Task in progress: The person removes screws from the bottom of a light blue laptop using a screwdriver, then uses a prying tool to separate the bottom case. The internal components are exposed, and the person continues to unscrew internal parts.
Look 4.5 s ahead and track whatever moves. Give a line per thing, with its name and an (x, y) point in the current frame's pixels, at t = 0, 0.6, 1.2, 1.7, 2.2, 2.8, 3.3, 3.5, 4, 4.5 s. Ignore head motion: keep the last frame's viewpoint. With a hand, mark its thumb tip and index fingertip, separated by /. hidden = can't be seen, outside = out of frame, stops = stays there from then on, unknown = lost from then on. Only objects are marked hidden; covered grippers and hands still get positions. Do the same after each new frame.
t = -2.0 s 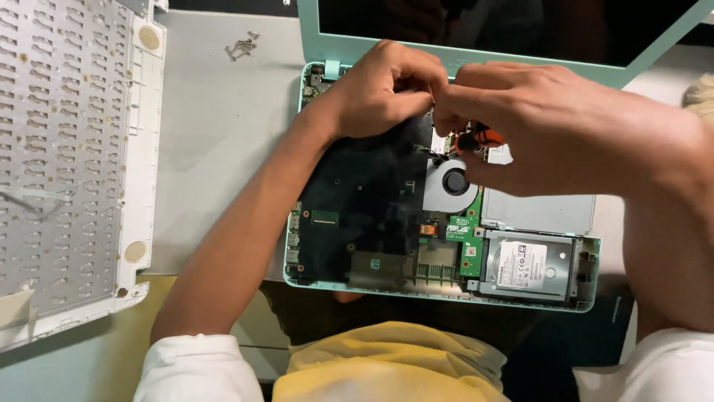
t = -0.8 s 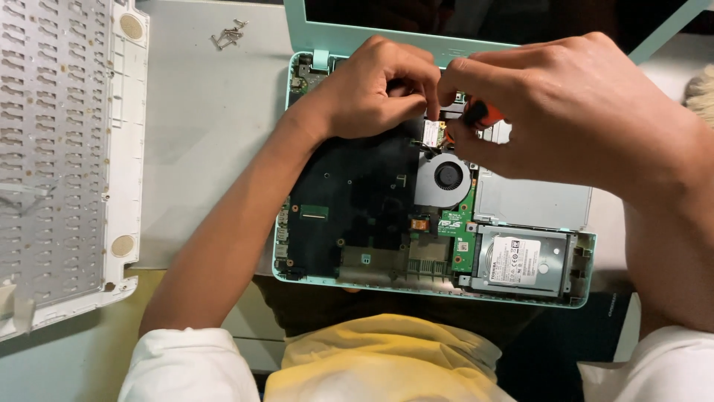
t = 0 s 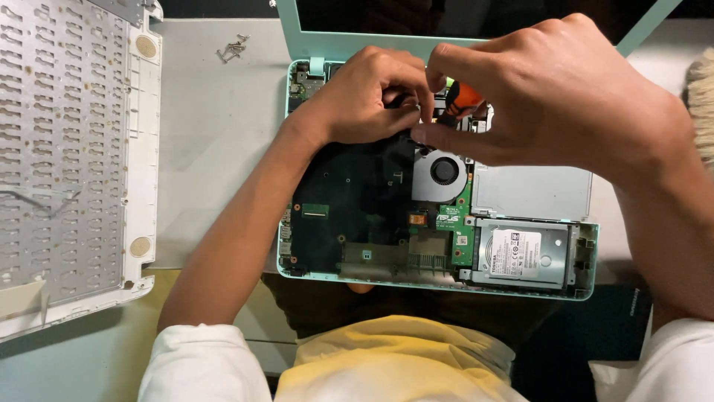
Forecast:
orange and black screwdriver: (461, 103) (460, 103) (460, 102) (506, 83) (501, 69) (518, 61) (516, 68) (530, 62) (514, 76) (518, 95)
small black screw: hidden hidden hidden hidden (428, 111) (341, 117) (278, 122) (254, 124) stops
left hand: (418, 120)/(423, 118) (415, 118)/(423, 121) (415, 120)/(422, 121) (419, 123)/(427, 123) (421, 119)/(421, 112) (256, 113)/(243, 104) (249, 122)/(237, 106) (244, 71)/(234, 70) (430, 126)/(434, 111) (410, 108)/(422, 109)
right hand: (440, 116)/(461, 77) (445, 121)/(461, 82) (443, 117)/(464, 80) (491, 86)/(498, 52) (479, 65)/(488, 44) (494, 67)/(502, 52) (492, 71)/(504, 58) (504, 71)/(512, 55) (507, 76)/(505, 60) (481, 101)/(523, 90)

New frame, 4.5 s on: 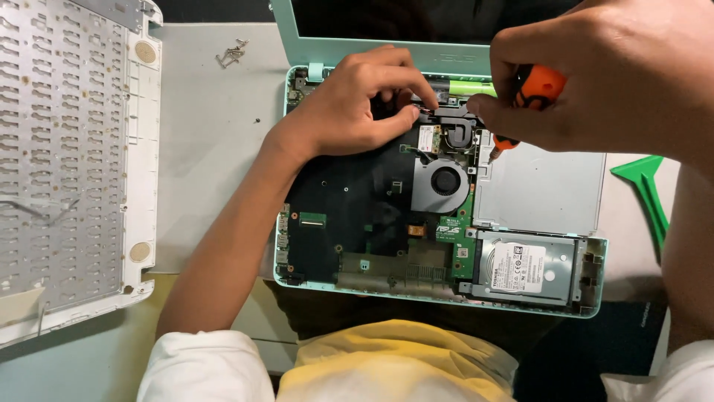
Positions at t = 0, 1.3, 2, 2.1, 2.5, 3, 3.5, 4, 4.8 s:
orange and black screwdriver: (525, 100) (454, 135) (456, 122) (467, 109) (463, 94) (493, 102) (476, 109) (431, 173) (425, 186)
left hand: (413, 111)/(425, 113) (423, 148)/(427, 128) (425, 148)/(421, 132) (424, 142)/(421, 133) (416, 132)/(420, 130) (414, 128)/(410, 127) (393, 119)/(409, 122) (399, 116)/(402, 119) (397, 118)/(402, 122)
right hand: (487, 106)/(531, 96) (462, 146)/(479, 132) (468, 140)/(481, 128) (480, 127)/(476, 99) (460, 113)/(466, 44) (509, 131)/(479, 84) (481, 122)/(471, 92) (438, 183)/(432, 167) (436, 191)/(432, 178)

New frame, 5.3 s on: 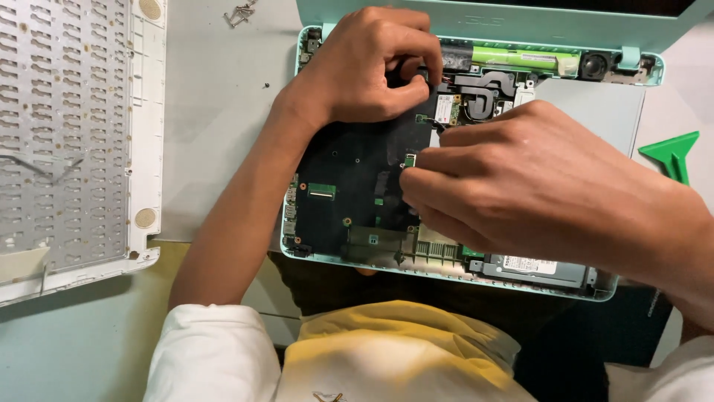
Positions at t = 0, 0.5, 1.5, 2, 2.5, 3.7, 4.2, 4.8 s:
orange and black screwdriver: hidden hidden (424, 187) (426, 181) (441, 175) (446, 156) (431, 168) (429, 156)
left hand: (418, 83)/(423, 86) (419, 85)/(424, 87) (420, 81)/(425, 83) (417, 83)/(422, 86) (415, 83)/(422, 86) (420, 91)/(427, 83) (424, 86)/(423, 81) (413, 104)/(422, 78)
right hand: (425, 197)/(460, 196) (423, 193)/(456, 185) (451, 193)/(425, 175) (426, 199)/(413, 161) (431, 180)/(440, 159) (408, 194)/(440, 158) (425, 201)/(414, 161) (434, 178)/(412, 144)

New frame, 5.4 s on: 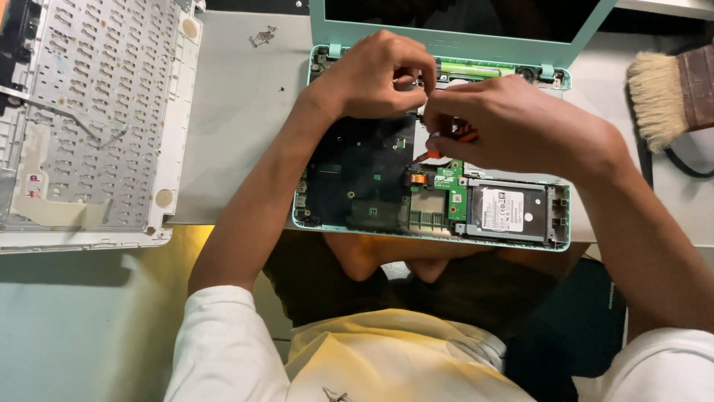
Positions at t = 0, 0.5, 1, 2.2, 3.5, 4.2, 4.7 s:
orange and black screwdriver: (452, 141) (535, 63) (523, 88) (531, 77) (519, 75) (504, 85) (506, 88)
left hand: (417, 94)/(421, 96) (423, 110)/(418, 107) (256, 110)/(253, 113) (490, 124)/(490, 116) (445, 151)/(444, 113) (444, 151)/(451, 109) (446, 150)/(452, 111)
right hand: (449, 146)/(443, 128) (501, 71)/(513, 45) (509, 98)/(496, 70) (539, 82)/(528, 48) (501, 73)/(517, 60) (485, 86)/(502, 74) (486, 90)/(508, 77)

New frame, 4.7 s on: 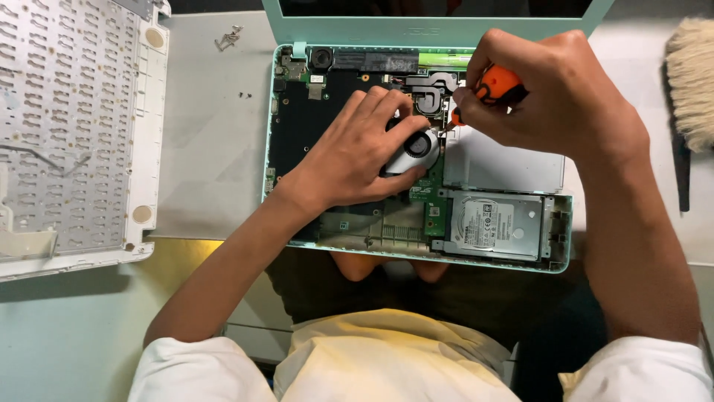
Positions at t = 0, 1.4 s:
orange and black screwdriver: (486, 93) (470, 97)
left hand: (419, 163)/(424, 119) (405, 153)/(411, 139)
right hand: (464, 93)/(488, 80) (456, 113)/(458, 88)

